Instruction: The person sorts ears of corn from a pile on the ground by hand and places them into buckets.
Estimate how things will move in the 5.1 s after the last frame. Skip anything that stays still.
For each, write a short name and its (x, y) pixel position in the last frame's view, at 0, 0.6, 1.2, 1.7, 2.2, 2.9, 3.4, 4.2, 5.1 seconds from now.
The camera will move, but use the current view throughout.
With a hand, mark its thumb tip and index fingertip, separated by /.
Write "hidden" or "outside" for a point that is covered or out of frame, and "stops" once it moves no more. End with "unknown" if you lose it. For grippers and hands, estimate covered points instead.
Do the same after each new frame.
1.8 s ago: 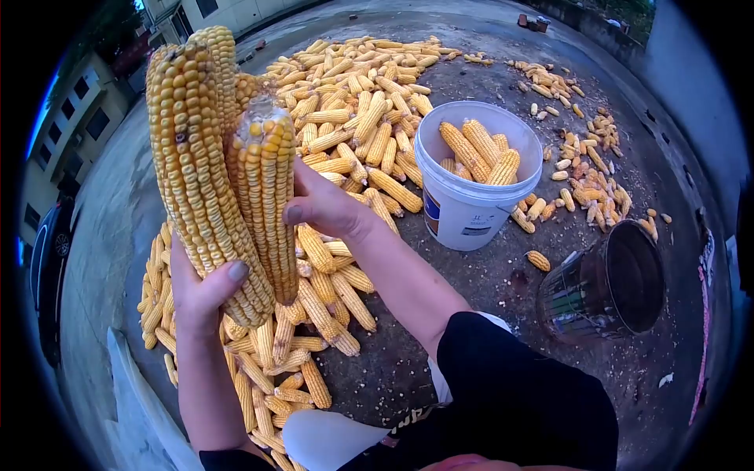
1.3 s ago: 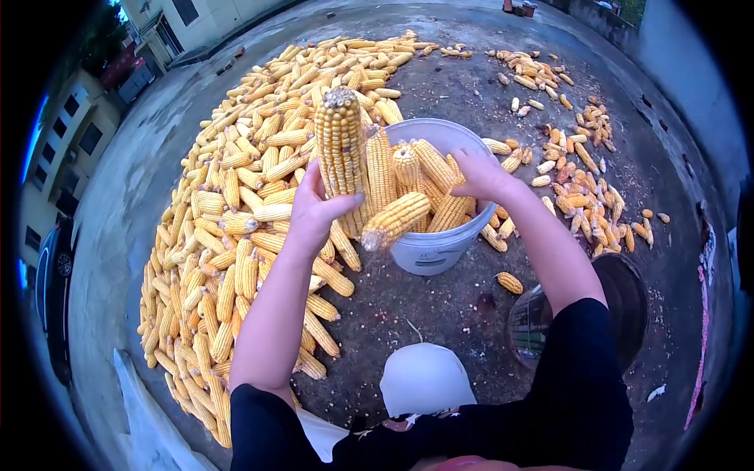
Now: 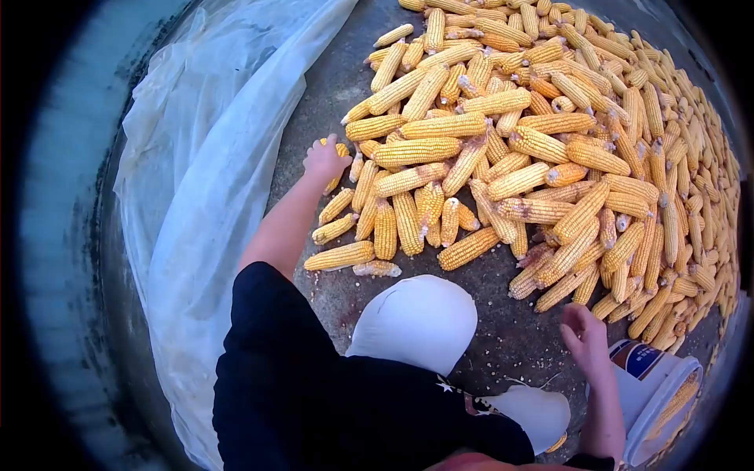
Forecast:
pair of deep yellow corn ears: (335, 159) (301, 182) (290, 197) (273, 201) (323, 236) (324, 235) (334, 248) hidden (652, 421)
long slim corn ear: (341, 256) (341, 256) (341, 256) (341, 256) (341, 256) (341, 256) (359, 257) hidden hidden
orange corn ear: (469, 248) (469, 248) (469, 248) (469, 248) (469, 248) (468, 246) (348, 275) hidden (661, 425)
left hand: (357, 159)/(341, 138) (308, 195)/(306, 190) (293, 200)/(294, 200) (278, 207)/(277, 201) (318, 251)/(320, 238) (319, 249)/(321, 237) (323, 264)/(330, 256) unknown
right hand: (568, 330)/(572, 314) (346, 171)/(345, 167) (381, 254)/(387, 248) (326, 223)/(317, 212) (427, 298)/(430, 277) (463, 238)/(470, 248) (341, 266)/(350, 253) unknown

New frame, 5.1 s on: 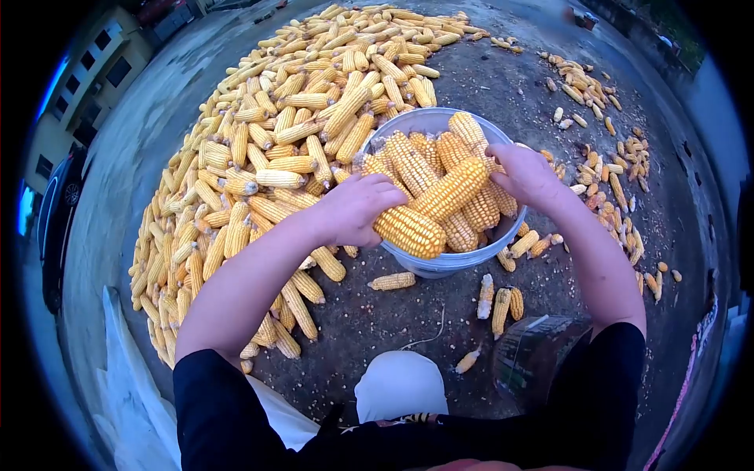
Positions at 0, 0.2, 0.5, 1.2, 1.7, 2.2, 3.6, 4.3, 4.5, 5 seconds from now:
dark rusty bucket: (536, 359) (536, 359) (536, 359) (536, 359) (536, 359) (536, 359) (536, 359) (554, 369) (554, 367) (480, 363)
pair of deep yellow corn ears: (409, 231) (429, 221) (393, 209) (411, 225) stops
orange corn ear: (451, 188) (478, 230) (478, 230) (478, 230) (478, 230) (478, 230) (478, 230) (478, 230) (478, 230) hidden
large pale corn ear: hidden hidden hidden (235, 231) (378, 109) (361, 127) (368, 124) hidden hidden hidden
yellow corn ear: hidden hidden hidden hidden hidden (251, 289) (422, 132) (422, 132) hidden hidden
yellow corn ear: hidden hidden hidden hidden hidden hidden (267, 250) (451, 190) (451, 190) hidden
left hand: (378, 234)/(407, 203) (385, 231)/(417, 194) (334, 224)/(341, 188) (264, 278)/(247, 254) (280, 305)/(273, 294) (264, 303)/(258, 308) (274, 254)/(276, 262) (380, 211)/(376, 171) (288, 290)/(287, 276) (261, 372)/(268, 373)
right hand: (490, 170)/(491, 149) (466, 180)/(467, 157) (388, 267)/(370, 243) (235, 256)/(248, 224) (410, 122)/(410, 92) (408, 128)/(397, 107) (514, 173)/(513, 159) (535, 399)/(557, 392) (549, 394)/(560, 389) (477, 400)/(493, 384)

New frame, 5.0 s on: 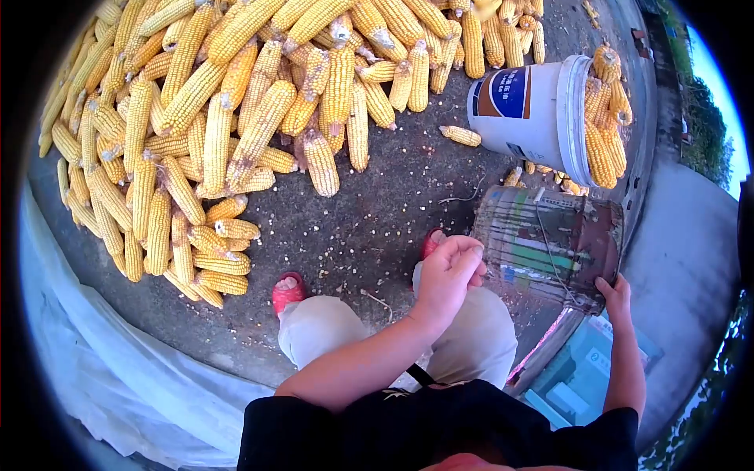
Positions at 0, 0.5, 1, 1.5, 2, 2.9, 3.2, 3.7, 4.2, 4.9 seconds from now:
dark rusty bucket: (548, 247) (468, 245) (433, 275) (440, 276) (450, 267) (454, 254) stops
corn ear with brown patch: (181, 247) (181, 247) (181, 247) (181, 247) (181, 247) (202, 243) (241, 251) (262, 243) (337, 289) hidden
short yellow corn ear: hidden hidden hidden hidden hidden (220, 237) (272, 248) (392, 324) (560, 338) hidden
left hand: (475, 250)/(480, 249) (359, 320)/(364, 317) (324, 323)/(327, 320) (292, 354)/(296, 351) (233, 357)/(236, 354) (213, 257)/(213, 245) (251, 274)/(249, 250) (264, 264)/(269, 243) (335, 322)/(339, 276) (228, 287)/(233, 289)
right hand: (598, 280)/(599, 272) (474, 324)/(488, 322) (425, 369)/(425, 367) (460, 357)/(464, 351) (458, 348)/(449, 341) (225, 264)/(225, 217) (270, 274)/(265, 229) (405, 327)/(404, 310) (558, 338)/(561, 327) (226, 225)/(222, 207)

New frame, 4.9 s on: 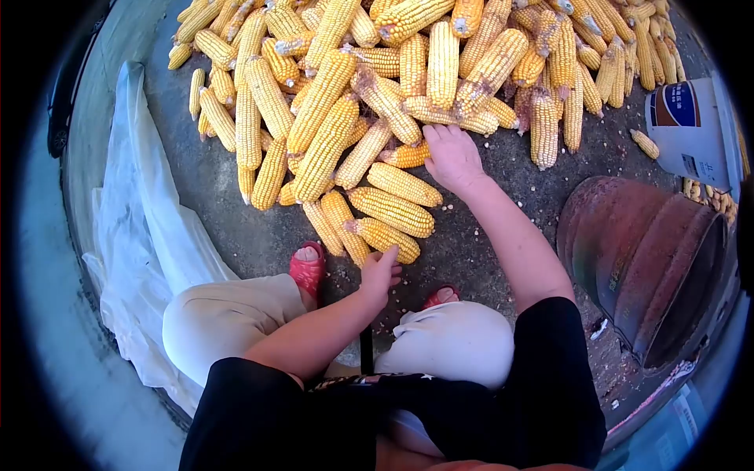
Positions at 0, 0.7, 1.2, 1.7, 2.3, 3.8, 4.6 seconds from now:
bunch of corn ears: (392, 212) (387, 205) (709, 332) hidden hidden hidden hidden
bunch of long corn ears: hidden hidden hidden (318, 112) (319, 107) (722, 327) hidden
left hand: (396, 245)/(394, 254) (365, 200)/(379, 197) (703, 384)/(722, 283) (356, 114)/(329, 98) (309, 155)/(297, 115) unknown
right hand: (429, 159)/(431, 135) (394, 209)/(404, 167) (679, 372)/(718, 327) (501, 264)/(503, 248) (355, 223)/(373, 204) unknown

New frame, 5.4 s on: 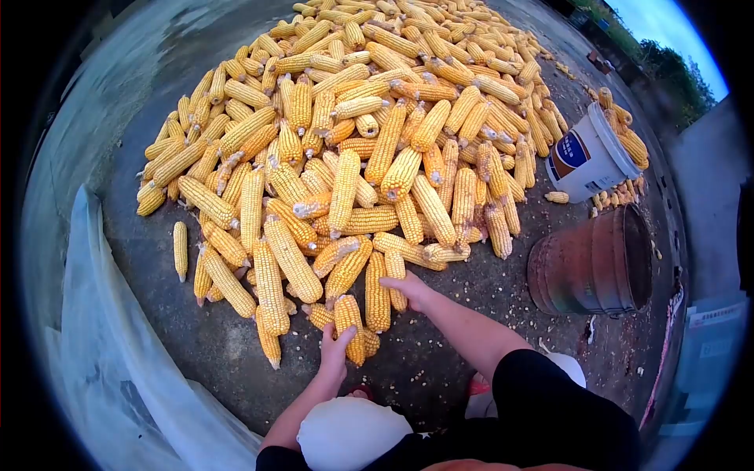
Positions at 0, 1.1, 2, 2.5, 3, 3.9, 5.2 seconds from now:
bunch of yellow corn ears: (363, 312) (629, 265) hidden hidden hidden hidden hidden
pair of large corn ears: hidden hidden (387, 307) (555, 220) (642, 251) (642, 251) hidden
bunch of pale corn ears: hidden hidden hidden hidden (451, 211) (612, 208) (636, 252)
left hand: (353, 328)/(345, 319) (581, 274)/(573, 252) (373, 302)/(378, 292) (555, 222)/(514, 189) (501, 224)/(480, 204) (653, 223)/(629, 209) (448, 269)/(450, 258)
right hand: (382, 280)/(382, 273) (659, 247)/(664, 236) (399, 302)/(386, 301) (605, 238)/(559, 216) (579, 286)/(569, 270) (644, 246)/(620, 223) (481, 291)/(477, 275)

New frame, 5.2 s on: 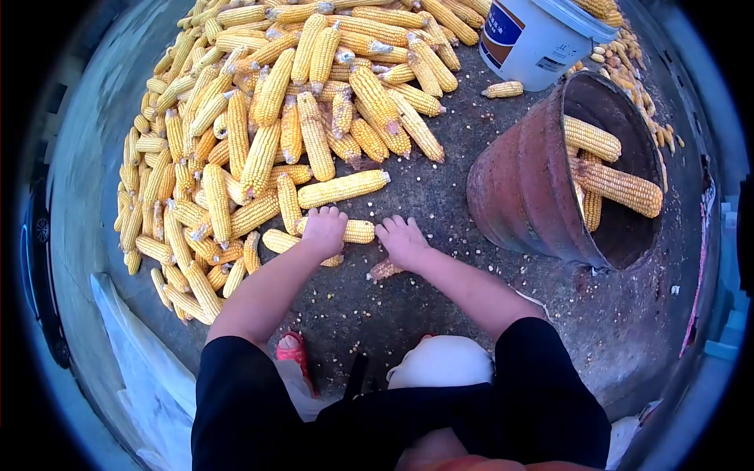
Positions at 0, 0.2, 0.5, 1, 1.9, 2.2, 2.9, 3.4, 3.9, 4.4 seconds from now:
small brownish corn ear: (385, 270) (384, 303) (387, 302) outside hidden hidden hidden hidden hidden hidden
pair of pale yellow corn ears: (344, 218) (341, 204) (348, 200) (351, 193) hidden hidden hidden hidden hidden hidden
bunch of corn ears: hidden hidden hidden hidden (283, 148) (287, 152) (291, 143) (605, 33) (556, 120) (556, 120)
pale yellow corn ear: hidden hidden hidden hidden (263, 203) (263, 203) (263, 203) (263, 203) (317, 202) (342, 163)
small orange corn ear: hidden hidden hidden hidden hidden hidden hidden (336, 122) (336, 122) (439, 286)
left hand: (337, 239)/(339, 224) (329, 231)/(330, 212) (339, 230)/(338, 208) (351, 226)/(346, 203) (280, 149)/(261, 135) (273, 155)/(265, 147) (283, 137)/(291, 129) (526, 79)/outside (343, 206)/(324, 177) (353, 171)/(356, 154)
right hand: (391, 251)/(383, 231) (389, 290)/(386, 270) (410, 305)/(394, 287) (484, 130)/(494, 68) (320, 180)/(339, 166) (301, 161)/(315, 155) (291, 143)/(305, 134) (609, 130)/(629, 93) (348, 144)/(363, 119) (441, 299)/(446, 278)

